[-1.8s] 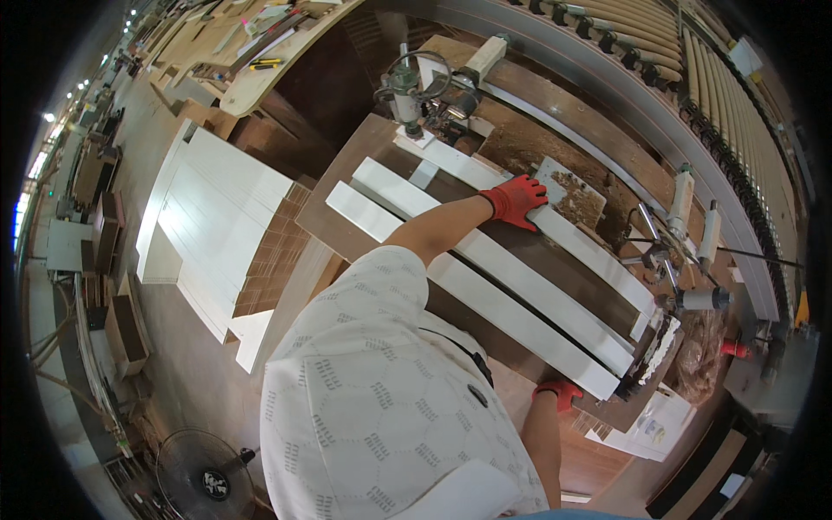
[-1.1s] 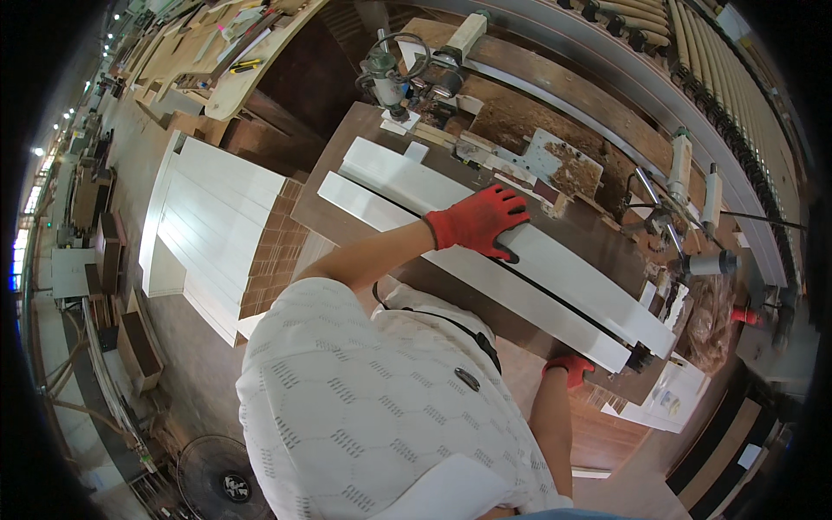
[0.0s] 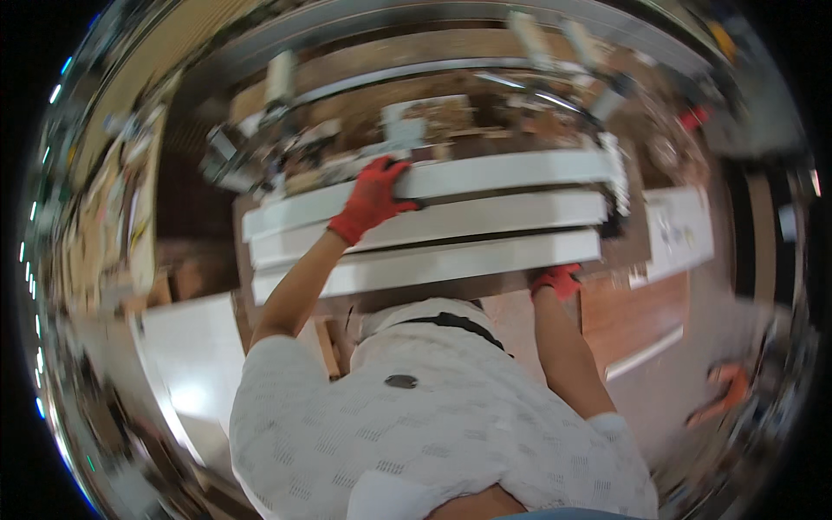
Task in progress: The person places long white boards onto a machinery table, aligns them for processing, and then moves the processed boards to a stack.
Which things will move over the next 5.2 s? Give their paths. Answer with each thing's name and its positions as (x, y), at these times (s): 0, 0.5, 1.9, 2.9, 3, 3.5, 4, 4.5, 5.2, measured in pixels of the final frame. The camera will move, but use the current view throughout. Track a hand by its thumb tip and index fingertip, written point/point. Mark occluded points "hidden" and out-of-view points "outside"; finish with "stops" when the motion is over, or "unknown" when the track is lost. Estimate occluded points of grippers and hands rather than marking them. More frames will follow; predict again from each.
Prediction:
long white board: (422, 181) (434, 154) (426, 151) (411, 149) (411, 148) (420, 148) stops
left hand: (414, 206)/(407, 167) (407, 174)/(405, 144) (406, 167)/(398, 137) (401, 166)/(395, 138) (407, 164)/(399, 135) (407, 174)/(399, 133) (406, 300)/(408, 249) (414, 280)/(419, 242) (348, 250)/(353, 201)
right hand: (577, 262)/(570, 278) (572, 268)/(569, 283) (567, 262)/(564, 280) (561, 253)/(558, 268) (563, 257)/(555, 265) (570, 258)/(567, 273) (575, 263)/(575, 273) stops

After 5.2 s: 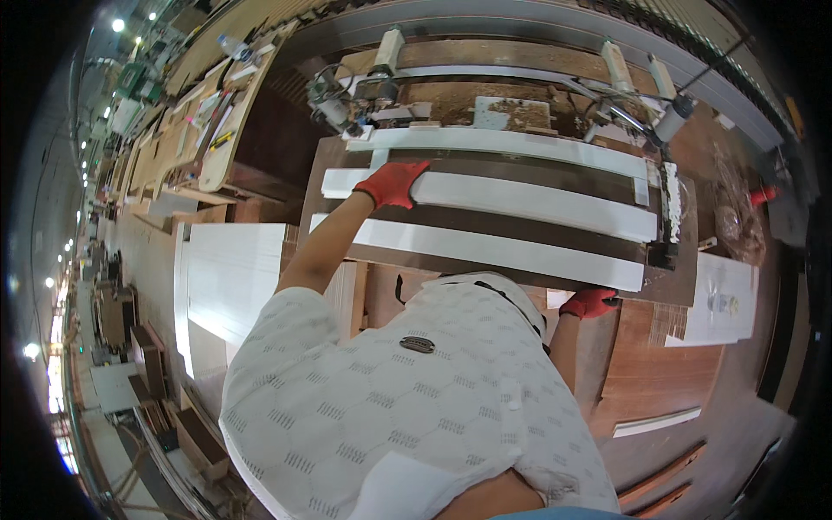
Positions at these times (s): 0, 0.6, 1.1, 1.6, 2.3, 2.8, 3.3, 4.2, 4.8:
long white board: (501, 142) (501, 142) (504, 144) (533, 195) (544, 196) stops
long white board: (478, 248) (478, 248) (478, 248) (478, 248) (511, 246) (494, 160) (500, 148) (511, 149) (521, 140)
left hand: (410, 207)/(427, 165) (486, 166)/(491, 126) (481, 154)/(486, 129) (470, 198)/(478, 162) (454, 249)/(460, 219) (488, 175)/(491, 143) (493, 159)/(496, 131) (493, 158)/(492, 127) (497, 149)/(495, 119)
right hand: (615, 289)/(615, 292) (609, 291)/(614, 298) (602, 286)/(607, 296) (603, 283)/(603, 285) (603, 283)/(595, 285) (609, 293)/(603, 295) (610, 296)/(607, 297) (605, 292)/(600, 295) (598, 281)/(591, 283)

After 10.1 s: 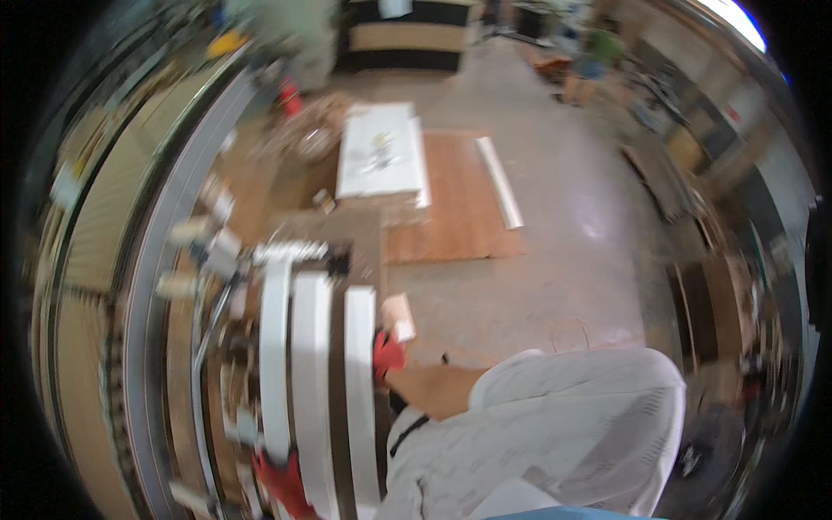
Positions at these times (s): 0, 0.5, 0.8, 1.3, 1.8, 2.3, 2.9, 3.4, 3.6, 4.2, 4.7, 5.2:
long white board: (274, 416) (304, 394) (315, 426) stops
long white board: (361, 403) (361, 403) (355, 411) (346, 452) (271, 439) (264, 425) (266, 431) (262, 426) (263, 420) stops
left hand: (293, 456)/(260, 451) (333, 469)/(296, 472) (366, 463)/(325, 460) (370, 467)/(335, 465) (291, 442)/(260, 434) (287, 441)/(258, 432) (284, 427)/(256, 426) (281, 426)/(253, 424) stops
right hand: (377, 331)/(382, 336) (375, 334)/(382, 334) (374, 333)/(379, 334) (380, 327)/(384, 328) (381, 325)/(384, 325) (386, 325)/(390, 324) (388, 310)/(394, 316) (386, 319)/(391, 323) (385, 321)/(389, 324) (381, 325)/(384, 325) stops

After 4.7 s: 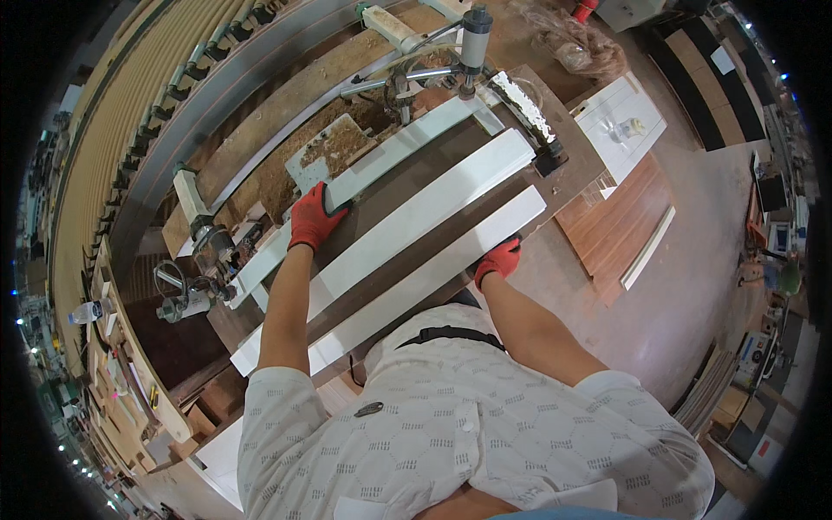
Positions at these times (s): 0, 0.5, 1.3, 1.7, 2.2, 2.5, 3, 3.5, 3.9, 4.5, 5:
long white board: (343, 188) (340, 183) (342, 186) (344, 190) (339, 189) (349, 185) (362, 217) (373, 245) stops
long white board: (419, 282) (419, 282) (419, 282) (419, 282) (419, 282) (419, 282) (419, 282) (410, 286) (409, 275) (342, 209) (341, 193)
left hand: (344, 210)/(321, 181) (343, 208)/(319, 180) (343, 210)/(320, 183) (344, 213)/(320, 186) (338, 212)/(321, 185) (340, 218)/(330, 190) (350, 275)/(326, 236) (403, 325)/(388, 290) (390, 324)/(370, 281) (344, 228)/(329, 199) (338, 220)/(324, 191)

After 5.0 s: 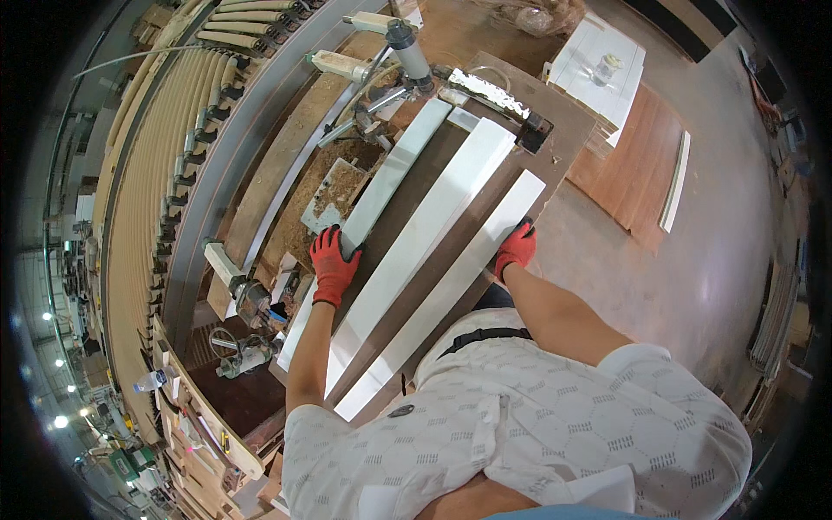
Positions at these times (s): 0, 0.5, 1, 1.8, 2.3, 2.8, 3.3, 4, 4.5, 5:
long white board: (356, 227) (357, 226) (369, 217) (355, 234) (348, 233) (349, 227) (349, 223) (349, 221) (349, 219) (349, 204)
left hand: (359, 253)/(339, 231) (359, 248)/(337, 230) (377, 239)/(351, 228) (378, 235)/(348, 219) (371, 234)/(342, 216) (365, 232)/(337, 216) (363, 231)/(336, 214) (355, 243)/(330, 222) (351, 242)/(329, 224) (353, 254)/(316, 222)
right hand: (524, 223)/(525, 224) (527, 225)/(530, 226) (517, 211)/(514, 210) (465, 201)/(465, 201) (472, 200)/(469, 201) (527, 208)/(517, 206) (528, 213)/(521, 215) (511, 218)/(524, 217) stops

